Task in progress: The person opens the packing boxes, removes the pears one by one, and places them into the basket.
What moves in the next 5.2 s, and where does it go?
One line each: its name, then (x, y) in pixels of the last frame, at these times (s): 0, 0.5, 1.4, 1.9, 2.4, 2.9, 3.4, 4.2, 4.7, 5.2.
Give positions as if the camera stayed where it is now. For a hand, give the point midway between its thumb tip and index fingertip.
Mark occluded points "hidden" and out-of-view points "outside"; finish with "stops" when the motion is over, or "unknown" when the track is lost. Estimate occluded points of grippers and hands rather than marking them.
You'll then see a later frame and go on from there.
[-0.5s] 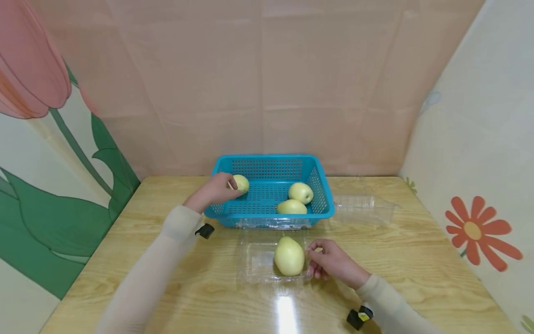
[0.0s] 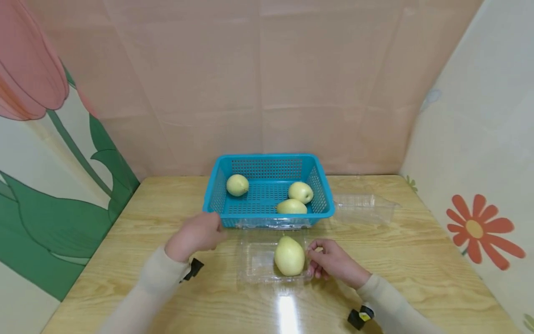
large pale yellow pear: (289, 257) (289, 257) (290, 256) (290, 256) (290, 257) (289, 257) (283, 259) (273, 244) (243, 206) (231, 182)
clear plastic clamshell box: (270, 254) (270, 250) (272, 254) (272, 254) (272, 255) (271, 255) (271, 254) (273, 271) (273, 254) (272, 254)
left hand: (230, 237) (277, 254) (298, 261) (299, 262) (301, 260) (300, 259) (294, 259) (285, 244) (254, 204) (240, 177)

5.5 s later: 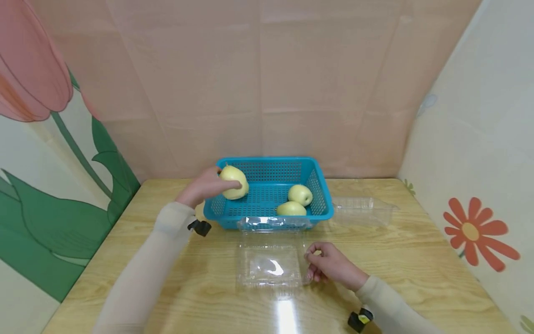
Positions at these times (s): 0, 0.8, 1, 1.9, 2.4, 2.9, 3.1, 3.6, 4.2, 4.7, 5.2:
large pale yellow pear: (234, 183) (237, 195) (238, 202) (240, 204) stops
left hand: (245, 181) (247, 197) (247, 203) (246, 206) (243, 207) (249, 196) (252, 188) (230, 216) (239, 251) (243, 258) (239, 267)

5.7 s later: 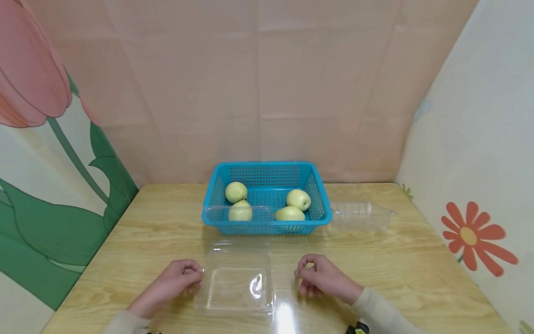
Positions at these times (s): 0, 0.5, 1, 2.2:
clear plastic clamshell box: (238, 270) (214, 266) (193, 262) (172, 244)
left hand: (214, 276) (189, 271) (170, 263) (146, 244)

